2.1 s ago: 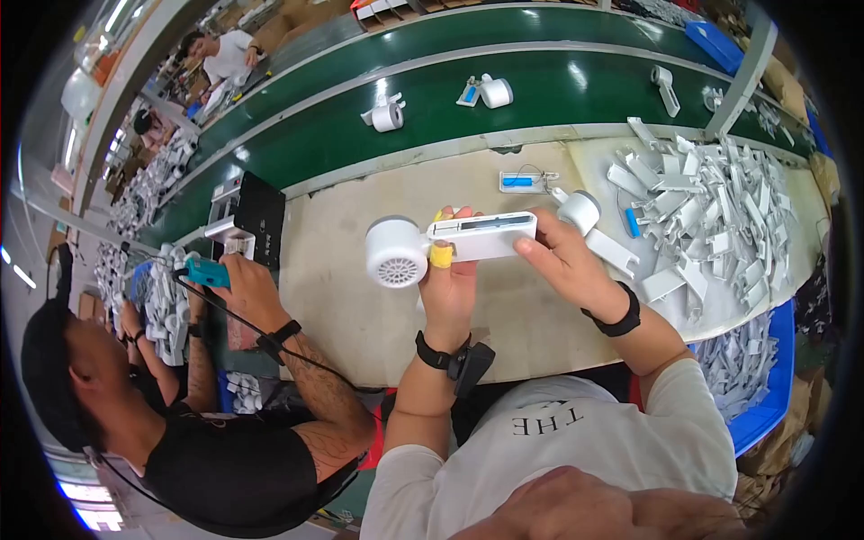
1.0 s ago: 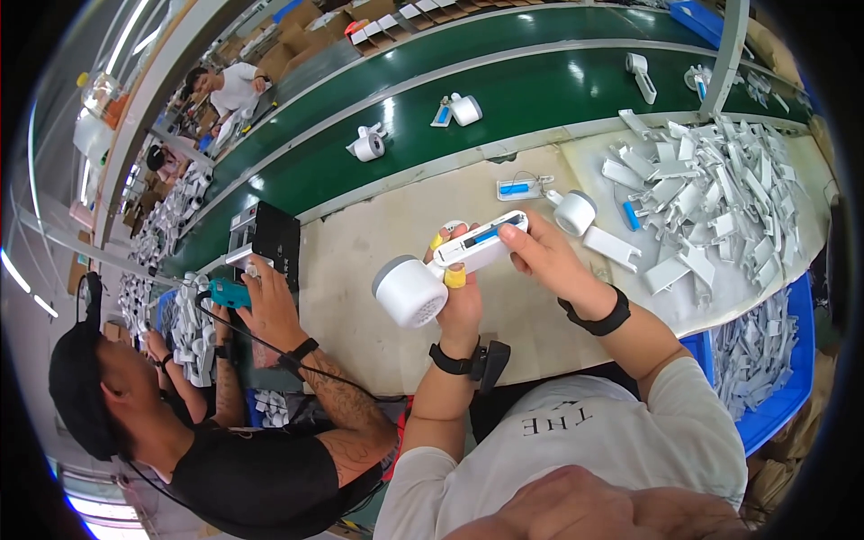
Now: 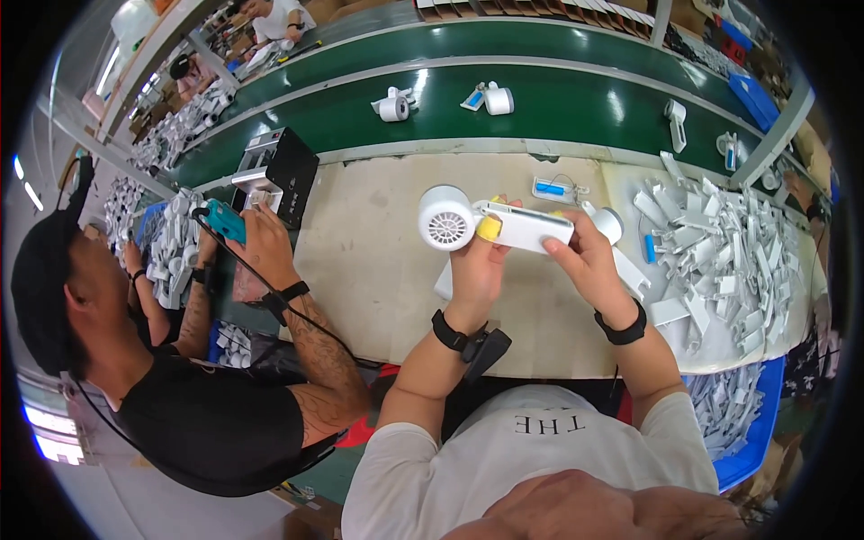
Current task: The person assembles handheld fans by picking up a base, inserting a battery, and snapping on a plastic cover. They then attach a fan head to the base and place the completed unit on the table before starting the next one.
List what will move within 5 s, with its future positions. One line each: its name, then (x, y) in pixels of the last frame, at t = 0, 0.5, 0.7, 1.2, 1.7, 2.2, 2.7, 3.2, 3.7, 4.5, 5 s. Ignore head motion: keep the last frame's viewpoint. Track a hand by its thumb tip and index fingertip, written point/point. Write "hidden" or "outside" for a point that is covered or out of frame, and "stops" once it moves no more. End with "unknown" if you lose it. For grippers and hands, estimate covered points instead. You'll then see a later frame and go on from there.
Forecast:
white handheld fan: (483, 221) (429, 226) (424, 228) (427, 220) (444, 217) (445, 211) (525, 220) (523, 223) (500, 212) (503, 211) (530, 230)
white plastic handle cover: (529, 231) (484, 240) (474, 235) (469, 229) (484, 223) (485, 216) (565, 226) (565, 236) (638, 209) (565, 288) (565, 288)
white fan with exposed blue battery: (393, 105) (393, 105) (374, 111) (420, 146) (481, 186) stops
white fan with exposed blue battery: (490, 99) (490, 99) (490, 99) (490, 99) (461, 111) (541, 189) stops
left hand: (490, 219)/(494, 195) (437, 222)/(443, 201) (426, 222)/(436, 209) (425, 214)/(445, 201) (446, 212)/(459, 199) (442, 204)/(457, 184) (540, 221)/(539, 195) (538, 222)/(546, 198) (498, 205)/(507, 188) (504, 205)/(516, 191) (557, 234)/(560, 207)
right hand: (549, 244)/(552, 221) (423, 126)/(419, 106) (373, 128)/(365, 104) (432, 164)/(419, 150) (472, 126)/(464, 107) (538, 193)/(530, 164) (568, 244)/(578, 206) (566, 249)/(574, 215) (622, 233)/(623, 194) (567, 280)/(570, 251) (574, 258)/(585, 241)

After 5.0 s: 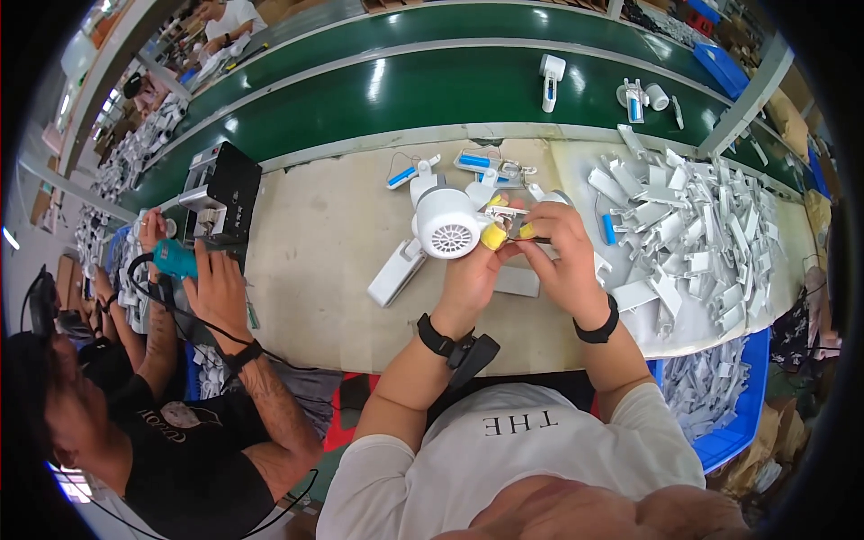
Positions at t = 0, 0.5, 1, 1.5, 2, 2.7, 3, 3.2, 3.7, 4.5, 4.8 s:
white handheld fan: (467, 223) (469, 234) (474, 224) (482, 222) (498, 231) (470, 238) (459, 239) (459, 237) (450, 227) (311, 233) (292, 242)
white plastic handle cover: hidden hidden hidden hidden (665, 286) (522, 250) (507, 251) (502, 251) (494, 243) (324, 275) hidden
white handheld fan: (551, 80) (551, 80) (551, 80) (551, 80) (551, 80) (551, 80) (551, 80) (551, 80) (551, 80) (551, 80) (453, 78)
left hand: (497, 225)/(501, 195) (501, 233)/(500, 198) (499, 227)/(502, 201) (482, 219)/(486, 196) (501, 233)/(514, 207) (500, 239)/(499, 207) (466, 239)/(470, 204) (457, 239)/(463, 204) (451, 222)/(453, 197) (311, 246)/(303, 244) (325, 245)/(299, 225)
right hand: (521, 248)/(529, 230) (529, 246)/(525, 229) (521, 257)/(522, 223) (635, 279)/(638, 246) (659, 304)/(668, 267) (535, 261)/(527, 229) (537, 262)/(541, 217) (532, 258)/(522, 249) (510, 250)/(514, 246) (528, 194)/(518, 167) (462, 108)/(435, 100)

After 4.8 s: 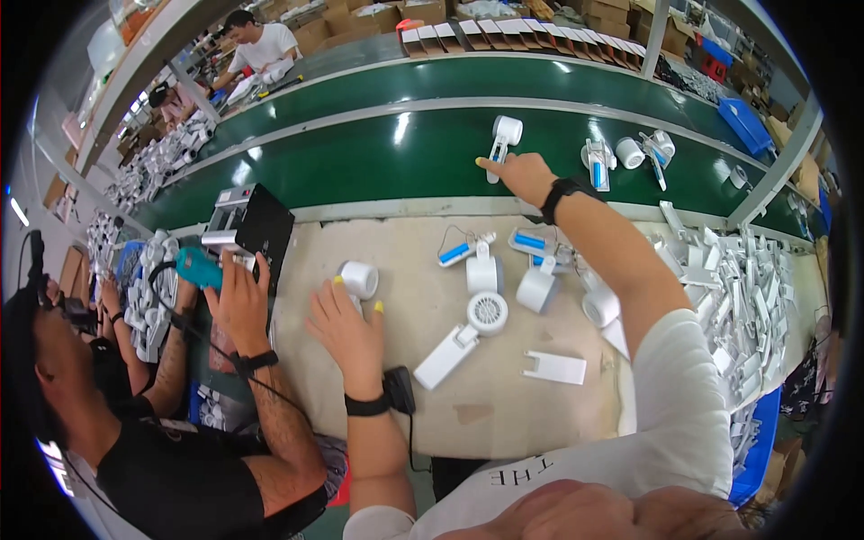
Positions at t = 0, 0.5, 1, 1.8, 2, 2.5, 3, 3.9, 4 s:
white handheld fan: (504, 142) (386, 200) (379, 300) stops
white fan with exposed blue battery: (598, 162) (598, 162) (572, 160) (591, 266) stops
white fan with exposed blue battery: (636, 155) (636, 155) (636, 155) (636, 155) (604, 148) (639, 263) (639, 297) stops
white handheld fan with blue battery: (660, 144) (660, 144) (660, 144) (660, 144) (660, 144) (660, 144) (619, 119) (608, 421) (607, 417)
left hand: (361, 312)/(335, 288) (357, 308)/(337, 290) (357, 312)/(341, 290) (462, 328)/(467, 309) (505, 335)/(513, 318) (504, 338)/(509, 323) (502, 349)/(509, 330) (578, 347)/(598, 346) (578, 348)/(594, 345)
right hand: (508, 174)/(481, 163) (426, 241)/(394, 237) (555, 141)/(575, 143) (620, 199)/(631, 211) (615, 175)/(628, 175) (643, 156)/(638, 168) (619, 118)/(614, 126) (599, 397)/(618, 316) (600, 389)/(623, 315)

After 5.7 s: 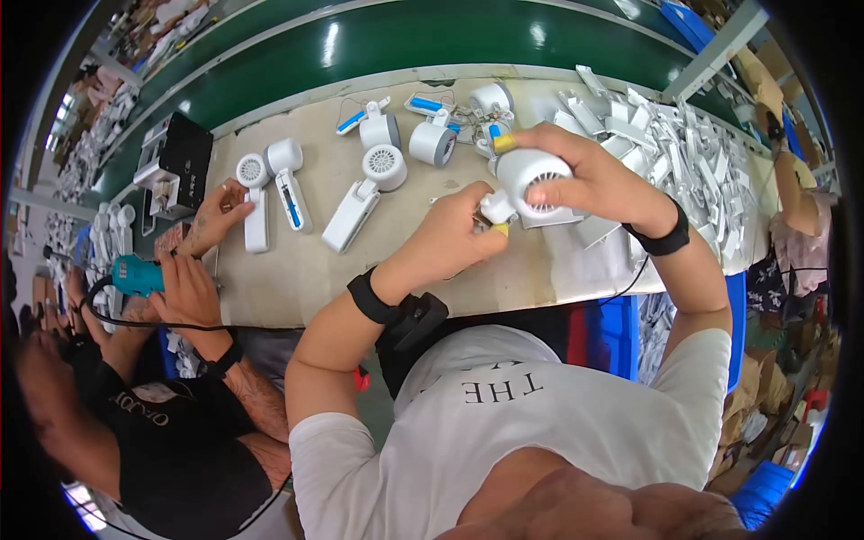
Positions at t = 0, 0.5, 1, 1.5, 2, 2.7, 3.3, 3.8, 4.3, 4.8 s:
white handheld fan with blue battery: (520, 190) (513, 184) (521, 204) (518, 206) (520, 194) (509, 192) (487, 178) (472, 160) (465, 178) (463, 171)
left hand: (500, 234)/(489, 216) (491, 207)/(487, 204) (491, 208)/(497, 209) (498, 222)/(499, 217) (491, 223)/(487, 213) (494, 234)/(480, 212) (483, 199)/(491, 202) (472, 178)/(470, 150) (479, 193)/(475, 162) (480, 182)/(472, 150)
right hand: (535, 205)/(510, 148) (544, 174)/(523, 122) (576, 204)/(542, 121) (568, 217)/(541, 129) (555, 219)/(537, 129) (523, 219)/(501, 140) (492, 152)/(485, 112) (499, 181)/(507, 165) (503, 190)/(510, 170) (492, 212)/(503, 173)

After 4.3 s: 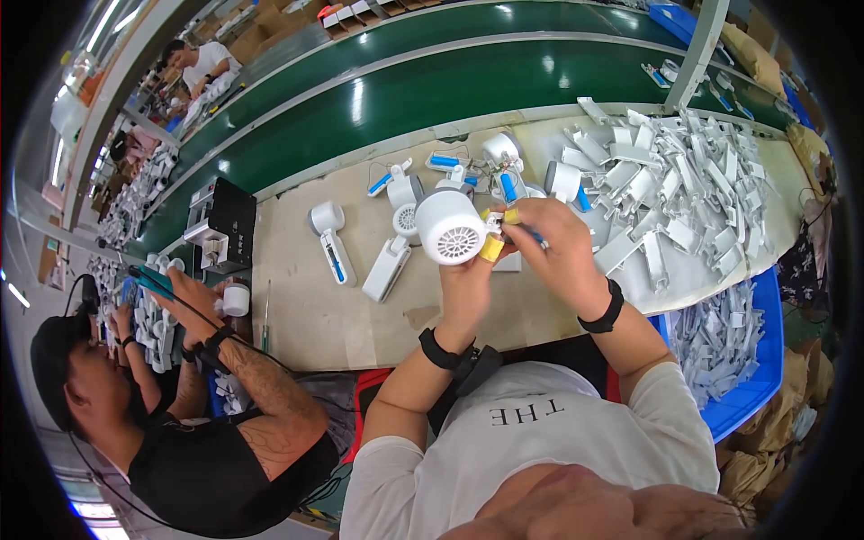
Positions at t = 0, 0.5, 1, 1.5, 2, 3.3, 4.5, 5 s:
white handheld fan with blue battery: (467, 228) (464, 224) (456, 218) (457, 225) (465, 223) (467, 227) (468, 227) (446, 237)
white plastic handle cover: hidden hidden hidden hidden hidden (677, 231) (517, 241) (492, 250)
left hand: (493, 238)/(487, 210) (493, 228)/(483, 200) (477, 224)/(475, 197) (480, 230)/(476, 203) (478, 229)/(478, 203) (469, 235)/(477, 213) (479, 234)/(479, 214) (469, 240)/(459, 216)
right hand: (513, 232)/(516, 214) (506, 253)/(509, 218) (513, 243)/(511, 207) (513, 244)/(505, 219) (522, 245)/(516, 215) (681, 249)/(686, 224) (518, 256)/(515, 210) (493, 256)/(486, 215)

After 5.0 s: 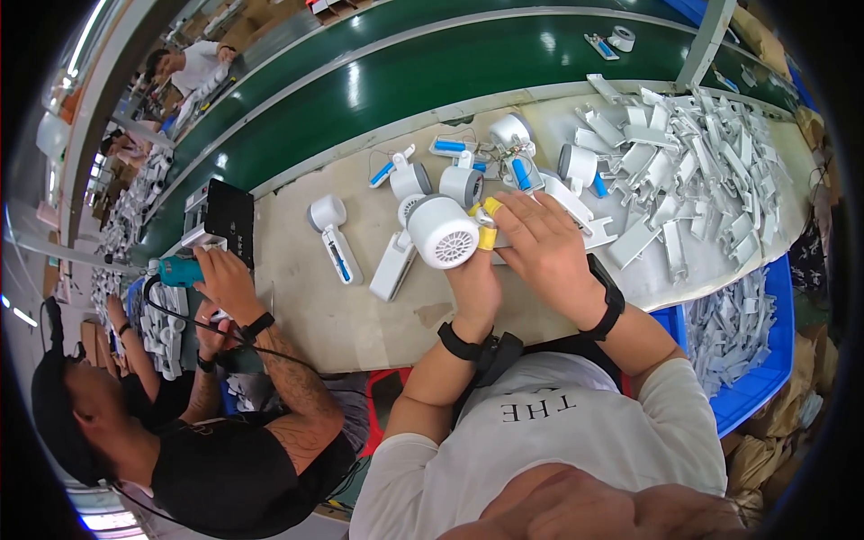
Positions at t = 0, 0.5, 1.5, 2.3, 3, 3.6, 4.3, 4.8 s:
white handheld fan with blue battery: (458, 231) (446, 245) (399, 264) (291, 236) (293, 260) stops
white plastic handle cover: (505, 239) (499, 265) (464, 291) (374, 291) (302, 291) stops
white fan with exposed blue battery: (613, 42) (613, 42) (613, 42) (594, 43) (471, 210) (559, 417) (574, 361) (575, 368)
left hand: (482, 234)/(470, 207) (456, 248)/(454, 220) (404, 262)/(403, 235) (300, 255)/(269, 246) (436, 214)/(471, 182) (543, 361)/(564, 354) (563, 360)/(565, 348) (570, 371)/(566, 351)
right hand: (509, 249)/(501, 207) (520, 272)/(530, 261) (495, 328)/(498, 305) (574, 51)/(582, 51) (513, 239)/(504, 207) (569, 388)/(585, 310) (601, 322)/(604, 324) (605, 363)/(584, 316)

